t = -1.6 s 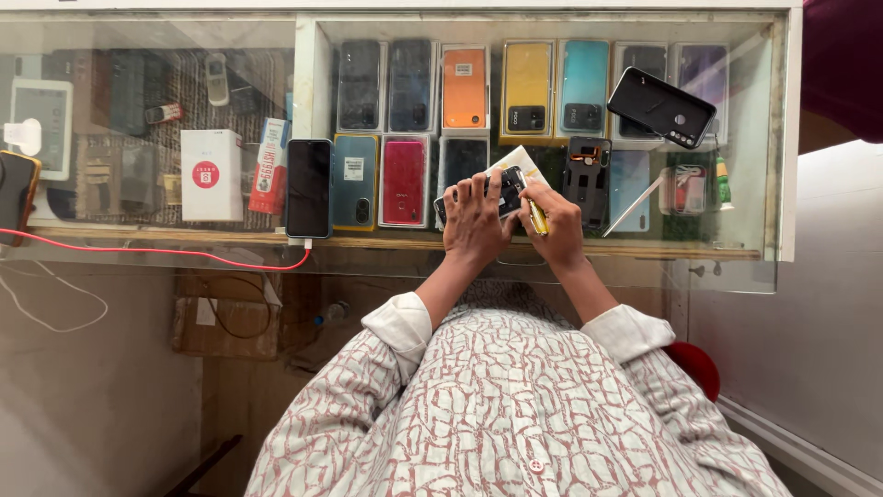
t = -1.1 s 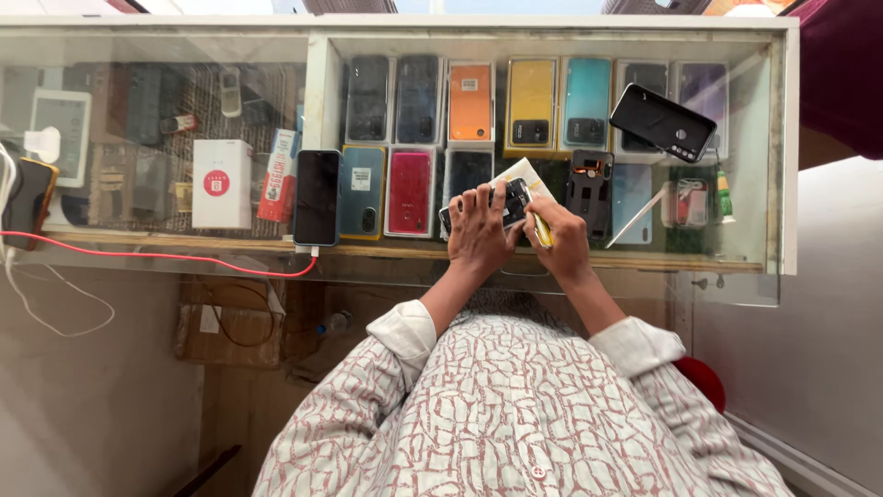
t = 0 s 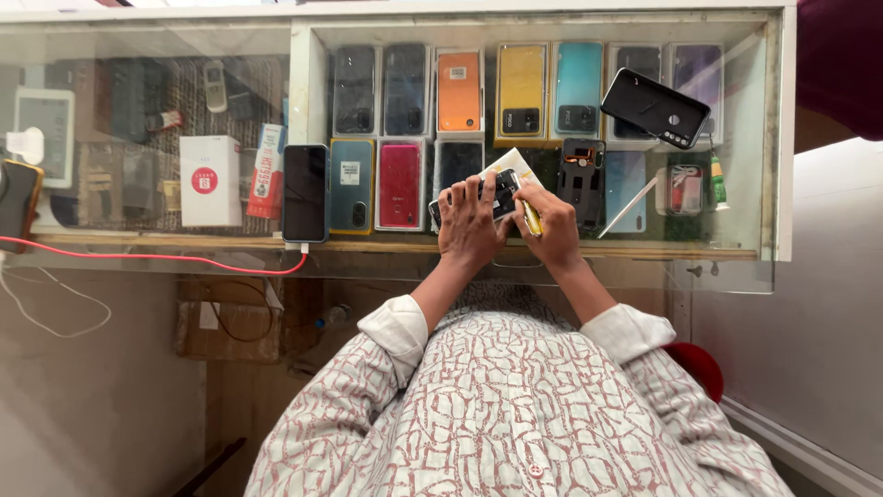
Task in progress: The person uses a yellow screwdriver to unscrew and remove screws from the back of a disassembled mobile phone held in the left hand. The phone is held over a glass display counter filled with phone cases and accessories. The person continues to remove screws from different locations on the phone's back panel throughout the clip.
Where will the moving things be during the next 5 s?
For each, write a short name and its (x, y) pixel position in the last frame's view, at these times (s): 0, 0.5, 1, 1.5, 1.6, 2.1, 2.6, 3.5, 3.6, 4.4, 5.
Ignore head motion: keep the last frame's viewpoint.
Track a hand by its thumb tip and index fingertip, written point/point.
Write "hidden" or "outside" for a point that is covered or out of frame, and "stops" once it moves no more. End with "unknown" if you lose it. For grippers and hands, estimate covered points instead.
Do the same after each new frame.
yellow screwdriver: (528, 214) (530, 223) (531, 223) (529, 221) (526, 219) (527, 218) (527, 216) (528, 213) (534, 218) (525, 211) (561, 217)
right hand: (517, 204)/(518, 194) (521, 207)/(521, 200) (521, 210)/(521, 203) (516, 205)/(516, 198) (515, 205)/(516, 196) (513, 201)/(515, 193) (513, 204)/(515, 194) (515, 203)/(516, 193) (520, 206)/(522, 199) (510, 194)/(511, 185) (546, 200)/(540, 188)

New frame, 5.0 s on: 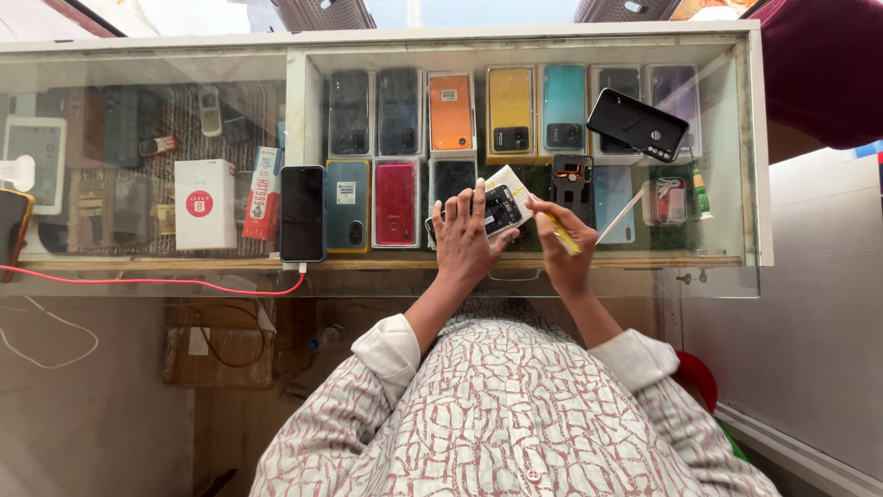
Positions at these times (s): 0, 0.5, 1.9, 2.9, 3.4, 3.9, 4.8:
yellow screwdriver: (556, 229) (572, 254) (567, 249) (533, 241) (533, 244) (544, 246) (528, 278)
white box with yellow band: (505, 197) (505, 197) (505, 197) (492, 228) (484, 220) (490, 220) (491, 217)
left hand: (520, 234)/(478, 181) (514, 260)/(515, 253) (502, 254)/(467, 192) (475, 255)/(495, 210) (509, 267)/(456, 198) (503, 258)/(445, 183) (509, 248)/(457, 176)
right hand: (541, 213)/(535, 202) (555, 245)/(539, 249) (553, 242)/(550, 228) (518, 236)/(518, 215) (520, 237)/(521, 218) (533, 235)/(542, 216) (519, 269)/(521, 258)

